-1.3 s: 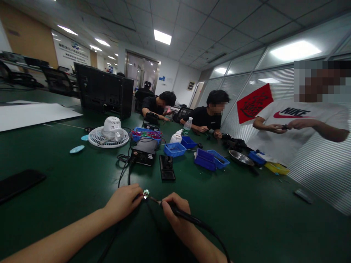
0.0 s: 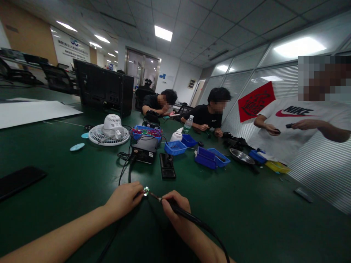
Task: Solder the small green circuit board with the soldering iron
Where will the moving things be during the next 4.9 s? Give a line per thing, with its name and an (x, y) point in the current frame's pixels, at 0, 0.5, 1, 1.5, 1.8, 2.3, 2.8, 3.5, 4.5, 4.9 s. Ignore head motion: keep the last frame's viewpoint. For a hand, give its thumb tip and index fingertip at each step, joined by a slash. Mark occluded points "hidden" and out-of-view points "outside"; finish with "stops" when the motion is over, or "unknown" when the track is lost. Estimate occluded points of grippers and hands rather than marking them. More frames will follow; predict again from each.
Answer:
black soldering iron: (177, 208) (177, 202) (178, 196) (178, 201) (177, 201) (177, 199) (175, 193) (192, 170) (176, 206) (175, 206)
right hand: (164, 200)/(162, 205) (163, 197)/(165, 198) (166, 194)/(167, 187) (165, 194)/(169, 197) (164, 195)/(167, 197) (164, 194)/(166, 196) (164, 188)/(165, 192) (182, 167)/(183, 172) (166, 197)/(163, 203) (165, 198)/(162, 203)

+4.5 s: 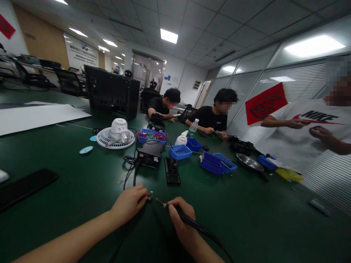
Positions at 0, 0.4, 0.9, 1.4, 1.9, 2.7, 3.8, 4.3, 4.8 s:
black soldering iron: (181, 215) (181, 215) (181, 214) (181, 215) (181, 214) (182, 212) (182, 211) (182, 204) (182, 204)
right hand: (171, 205)/(168, 211) (170, 205)/(167, 211) (170, 205)/(167, 212) (170, 205)/(167, 212) (170, 204)/(168, 210) (171, 203)/(169, 209) (170, 203)/(168, 207) (171, 199)/(169, 201) (171, 199)/(169, 201)

